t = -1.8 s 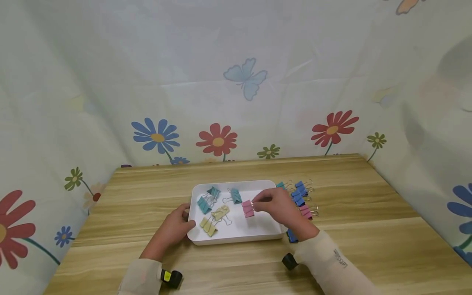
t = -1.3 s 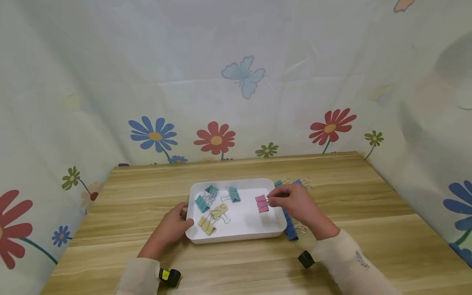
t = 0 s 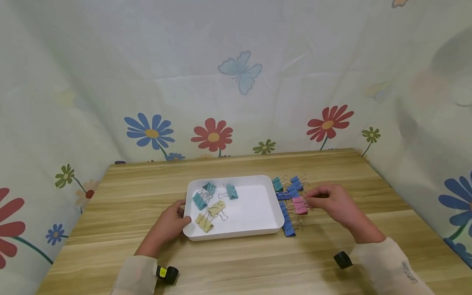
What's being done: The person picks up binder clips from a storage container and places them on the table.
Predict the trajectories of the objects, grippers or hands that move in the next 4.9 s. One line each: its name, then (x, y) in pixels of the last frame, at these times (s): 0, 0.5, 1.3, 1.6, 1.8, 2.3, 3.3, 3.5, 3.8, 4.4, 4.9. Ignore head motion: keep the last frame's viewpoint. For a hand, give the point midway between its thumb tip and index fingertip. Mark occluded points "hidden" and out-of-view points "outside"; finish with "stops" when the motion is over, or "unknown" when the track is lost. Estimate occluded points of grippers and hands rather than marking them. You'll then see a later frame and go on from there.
pink binder clip: (299, 205) (308, 213) (309, 222) stops
right hand: (306, 197) (313, 205) (313, 212) (312, 212) (312, 211) (313, 206) (306, 194) (301, 195) (294, 196) (281, 195) (268, 196)

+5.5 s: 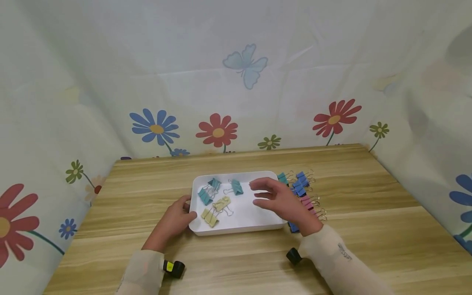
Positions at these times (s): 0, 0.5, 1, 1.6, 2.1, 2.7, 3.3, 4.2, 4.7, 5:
yellow binder clip: (222, 204) (222, 204) (222, 204) (222, 204) (220, 205) (227, 208) (234, 210) (245, 205) (257, 197) (267, 192)
right hand: (255, 192) (244, 193) (238, 194) (231, 197) (228, 202) (235, 203) (242, 201) (252, 196) (265, 187) (276, 182)

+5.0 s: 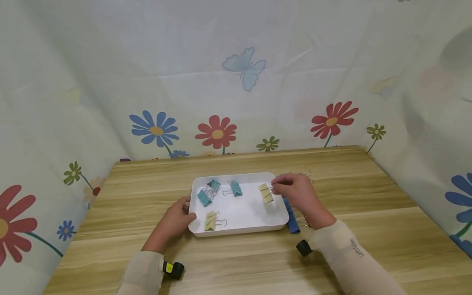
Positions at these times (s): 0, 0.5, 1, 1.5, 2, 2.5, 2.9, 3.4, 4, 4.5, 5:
yellow binder clip: (266, 193) (284, 186) (300, 183) (313, 180) (319, 186) (318, 191) stops
right hand: (275, 183) (293, 176) (310, 173) (324, 171) (330, 176) (327, 180) (326, 180) (326, 181) (328, 179) (329, 175) (323, 169)

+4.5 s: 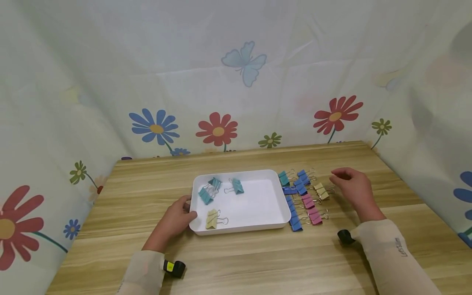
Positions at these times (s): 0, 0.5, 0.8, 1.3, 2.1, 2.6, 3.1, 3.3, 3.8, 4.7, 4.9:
right hand: (332, 173) (326, 166) (317, 168) (305, 172) (291, 181) (284, 184) (274, 186) (270, 187) (258, 191) (240, 197) (236, 199)

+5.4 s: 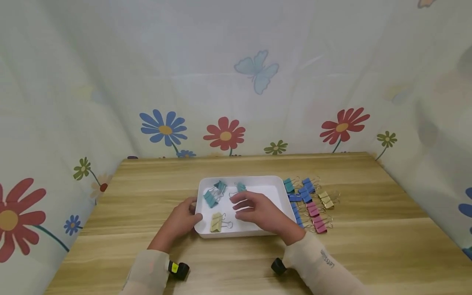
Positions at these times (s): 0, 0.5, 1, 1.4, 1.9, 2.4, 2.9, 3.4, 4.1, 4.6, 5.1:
yellow binder clip: (216, 222) (216, 222) (216, 222) (216, 222) (216, 224) (216, 224) (218, 221) (225, 214) (244, 208) (259, 205) (277, 202)
right hand: (237, 206) (232, 210) (227, 212) (224, 212) (223, 216) (224, 215) (225, 212) (234, 207) (253, 199) (270, 195) (288, 192)

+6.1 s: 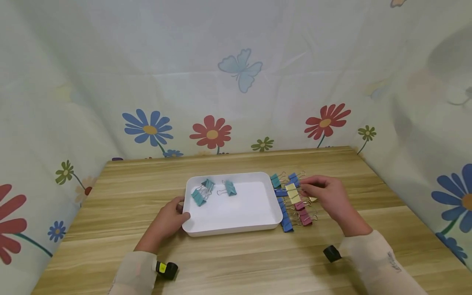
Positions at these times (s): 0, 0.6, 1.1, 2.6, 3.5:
yellow binder clip: (294, 193) (311, 193) (319, 199) (320, 208) (320, 208)
right hand: (303, 182) (320, 182) (327, 186) (327, 194) (331, 188)

